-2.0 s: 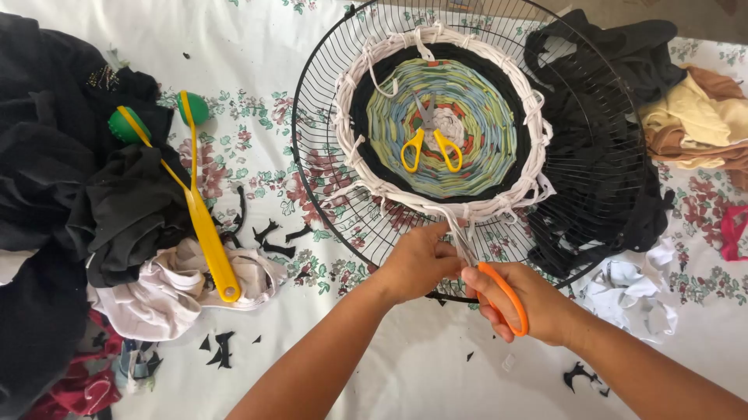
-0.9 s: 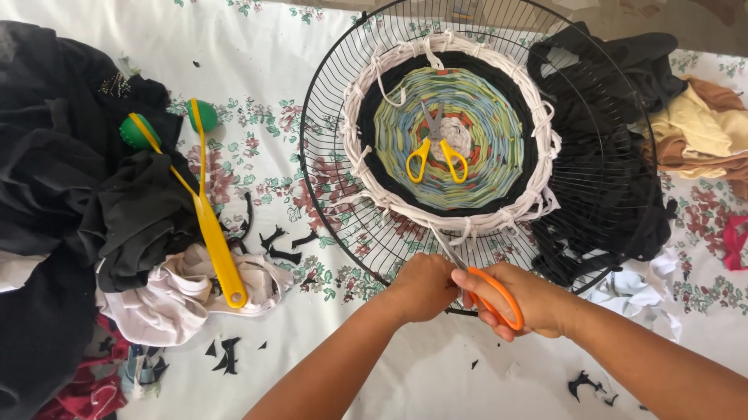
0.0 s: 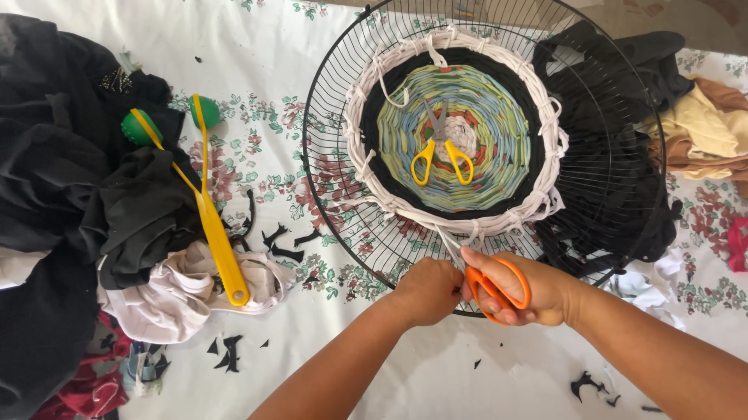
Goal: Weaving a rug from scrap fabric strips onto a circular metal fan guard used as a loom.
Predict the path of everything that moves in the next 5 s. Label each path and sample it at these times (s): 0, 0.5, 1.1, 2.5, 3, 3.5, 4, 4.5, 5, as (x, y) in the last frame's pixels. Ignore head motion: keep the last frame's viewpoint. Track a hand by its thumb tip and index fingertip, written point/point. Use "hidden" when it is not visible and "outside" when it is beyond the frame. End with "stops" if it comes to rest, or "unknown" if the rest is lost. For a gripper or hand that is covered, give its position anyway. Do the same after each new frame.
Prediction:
orange-handled scissors: (482, 273) (541, 278) (472, 171) stops
round woven fabric rug: (455, 133) (457, 143) (451, 134) (444, 134) (441, 136) (439, 139) (438, 139) (463, 146) (455, 145)
left hand: (458, 297)/(460, 302) (429, 235)/(425, 236) (420, 218)/(423, 226) (432, 236)/(433, 221) (431, 232)/(435, 237) (428, 232)/(433, 229) (427, 237)/(429, 227) (414, 231)/(411, 228) (401, 242)/(402, 243)
right hand: (470, 244)/(473, 301) (507, 292)/(521, 274) (438, 218)/(453, 216) (452, 235)/(450, 224) (440, 234)/(438, 222) (440, 235)/(438, 227) (437, 243)/(425, 231) (433, 237)/(424, 229) (430, 223)/(427, 207)

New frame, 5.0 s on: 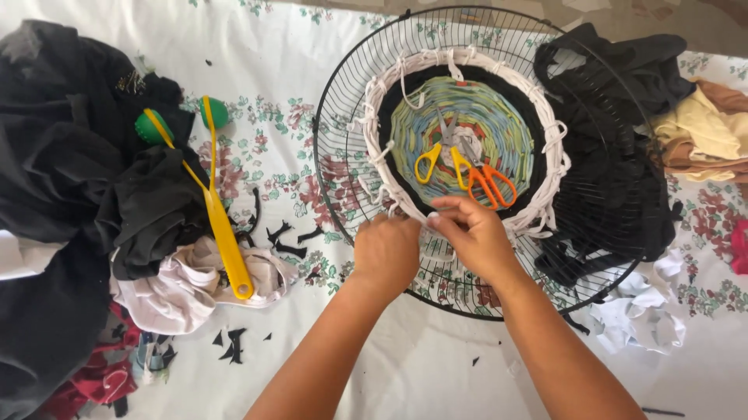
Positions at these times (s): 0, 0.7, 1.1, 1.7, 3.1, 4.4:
left hand: (408, 239)/(409, 240) (416, 237)/(413, 226) (414, 226)/(426, 221) (419, 246)/(423, 211) (435, 221)/(444, 190) (414, 241)/(418, 233)
right hand: (438, 221)/(434, 204) (424, 242)/(424, 192) (430, 238)/(438, 214) (439, 244)/(436, 225) (437, 247)/(447, 245) (443, 240)/(447, 228)

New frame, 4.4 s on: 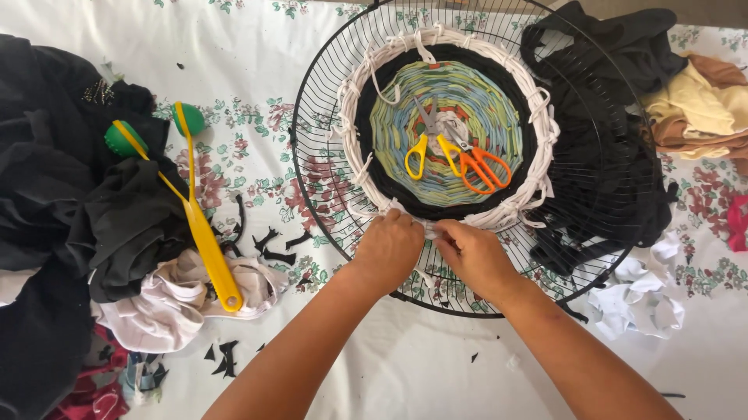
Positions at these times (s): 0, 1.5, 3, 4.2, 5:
left hand: (406, 245)/(409, 236) (422, 233)/(406, 228) (419, 237)/(407, 240) (415, 236)/(411, 233) (410, 237)/(411, 235)
right hand: (435, 243)/(438, 230) (437, 256)/(437, 250) (432, 237)/(422, 228) (431, 250)/(427, 243) (430, 275)/(423, 268)

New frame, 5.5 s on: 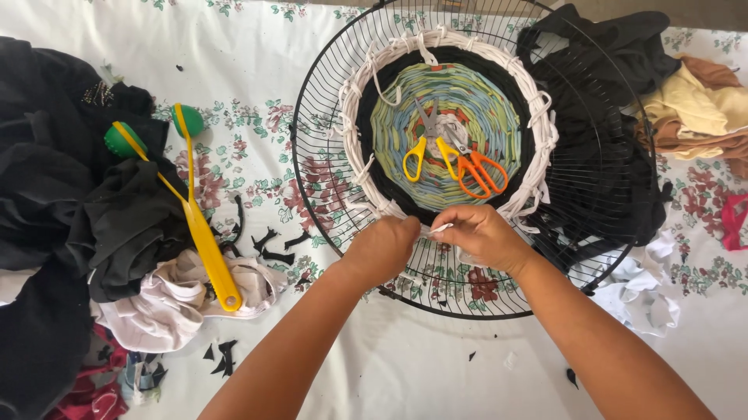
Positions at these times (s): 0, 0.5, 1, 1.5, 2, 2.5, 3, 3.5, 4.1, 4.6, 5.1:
left hand: (407, 241)/(406, 235) (418, 231)/(417, 230) (427, 222)/(418, 219) (413, 218)/(419, 212) (418, 229)/(400, 227) (420, 224)/(419, 215) (409, 224)/(421, 207) (419, 222)/(418, 221) (408, 223)/(412, 226) (410, 227)/(407, 222) (401, 229)/(401, 224)
right hand: (439, 235)/(433, 230) (414, 256)/(428, 249) (417, 240)/(422, 244) (425, 227)/(416, 233) (433, 261)/(431, 262) (430, 205)/(425, 208) (425, 195)/(420, 195) (419, 223)/(415, 197) (418, 228)/(420, 219) (442, 245)/(443, 242) (421, 229)/(418, 187)

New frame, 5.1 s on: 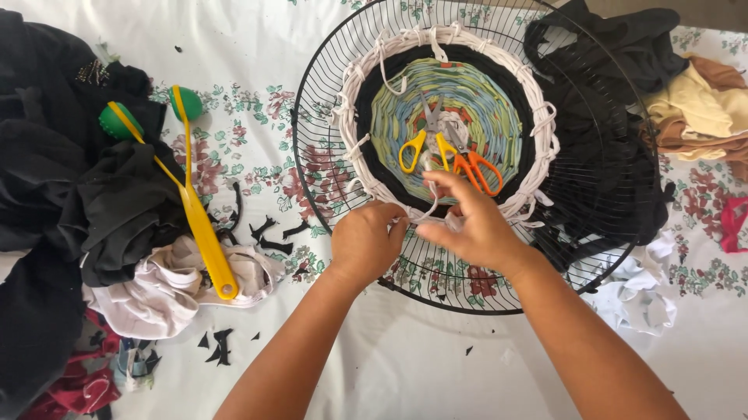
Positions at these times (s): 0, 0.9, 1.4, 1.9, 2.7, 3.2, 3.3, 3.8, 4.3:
yellow-handled scissors: (429, 138) (429, 138) (429, 138) (429, 138) (429, 138) (429, 138) (429, 138) (429, 138) (410, 141)
left hand: (403, 222)/(403, 216) (420, 222)/(414, 223) (404, 220)/(409, 212) (405, 210)/(410, 213) (413, 212)/(410, 215) (389, 225)/(389, 220) (384, 229)/(390, 222) (399, 211)/(383, 178) (414, 177)/(421, 186)
right hand: (423, 223)/(422, 180) (423, 203)/(424, 204) (415, 193)/(412, 199) (414, 218)/(419, 207) (441, 213)/(436, 218) (454, 192)/(447, 197) (452, 190)/(447, 200) (452, 187)/(445, 196) (397, 136)/(435, 101)

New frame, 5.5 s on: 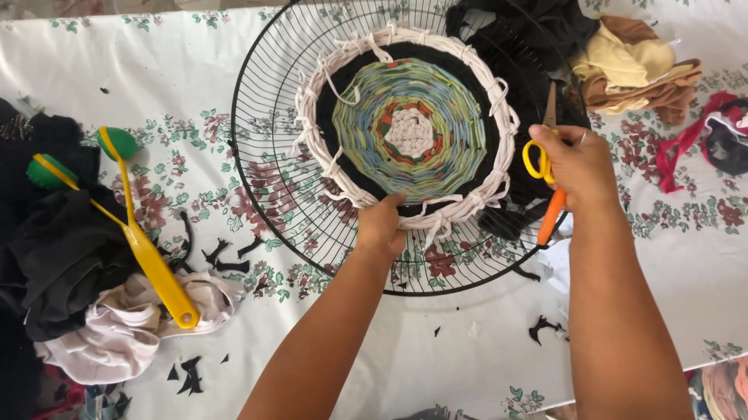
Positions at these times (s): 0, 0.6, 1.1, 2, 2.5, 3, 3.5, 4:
orange-handled scissors: (556, 198) (451, 217) (424, 197) (415, 196) (480, 161) (432, 229) (429, 238) (437, 232)
yellow-handled scissors: (541, 152) (395, 181) (398, 189) (404, 174) (471, 125) (429, 197) (420, 205) (428, 199)
round woven fabric rug: (408, 131) (414, 129) (416, 131) (418, 125) (473, 104) (480, 152) (449, 167) (453, 165)
black wire fan guard: (409, 134) (409, 134) (409, 134) (419, 132) (471, 107) (694, 75) (676, 99) (679, 101)
left hand: (401, 193)/(399, 184) (366, 178)/(400, 174) (388, 184)/(405, 181) (408, 182)/(413, 184) (471, 143)/(474, 138) (424, 217)/(431, 216) (421, 229)/(415, 213) (426, 218)/(423, 206)
right hand: (537, 128)/(544, 138) (391, 158)/(402, 142) (383, 134)/(396, 126) (539, 204)/(549, 190) (548, 219)/(552, 189) (639, 167)/(633, 144) (652, 166)/(635, 158) (537, 191)/(577, 170)

